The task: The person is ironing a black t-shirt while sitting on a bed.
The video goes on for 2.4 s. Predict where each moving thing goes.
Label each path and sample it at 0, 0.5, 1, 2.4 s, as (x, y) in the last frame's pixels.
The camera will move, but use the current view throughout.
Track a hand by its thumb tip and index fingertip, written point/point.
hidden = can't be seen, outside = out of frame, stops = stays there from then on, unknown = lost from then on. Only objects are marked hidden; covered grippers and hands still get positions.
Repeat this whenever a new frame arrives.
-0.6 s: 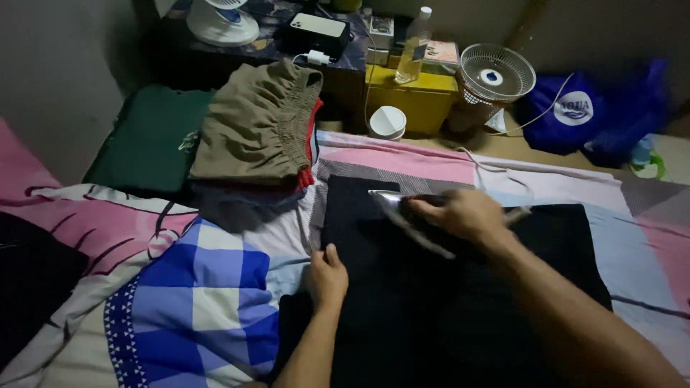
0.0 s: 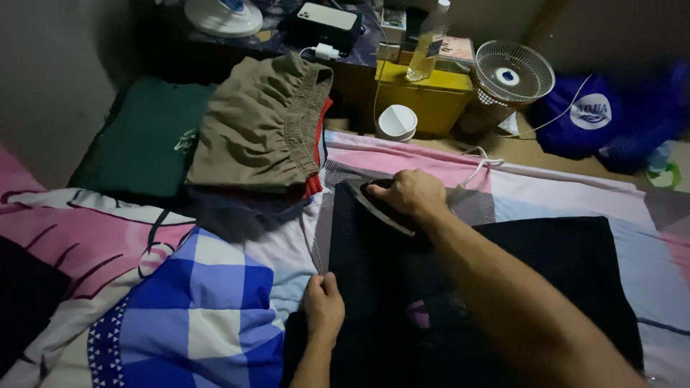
corded clothes iron: (390, 207) (382, 197) (383, 218) (683, 286)
left hand: (329, 273)/(328, 284) (325, 276)/(326, 287) (327, 280)/(327, 291) (347, 261)/(322, 249)
right hand: (367, 195)/(398, 194) (358, 197)/(383, 188) (362, 226)/(382, 212) (654, 250)/(689, 277)

